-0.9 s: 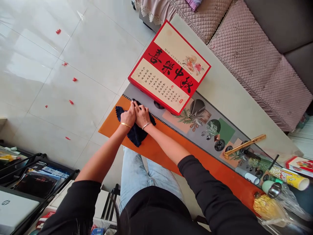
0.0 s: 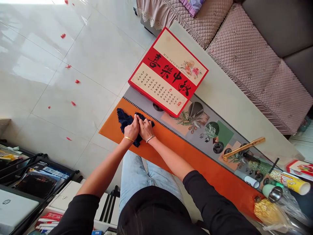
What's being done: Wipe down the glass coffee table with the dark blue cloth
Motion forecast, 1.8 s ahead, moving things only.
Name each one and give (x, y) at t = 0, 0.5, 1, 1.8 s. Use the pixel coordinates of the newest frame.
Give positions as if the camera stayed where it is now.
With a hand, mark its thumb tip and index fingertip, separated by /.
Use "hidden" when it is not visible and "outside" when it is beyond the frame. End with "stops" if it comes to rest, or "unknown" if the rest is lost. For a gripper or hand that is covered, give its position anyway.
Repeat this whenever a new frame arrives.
dark blue cloth: (135, 125) (135, 124) (139, 126) (148, 144)
left hand: (137, 122)/(135, 113) (137, 121)/(135, 111) (135, 119)/(135, 111) (146, 145)/(148, 136)
right hand: (138, 122)/(137, 115) (139, 121)/(137, 115) (133, 119)/(133, 109) (146, 145)/(144, 136)

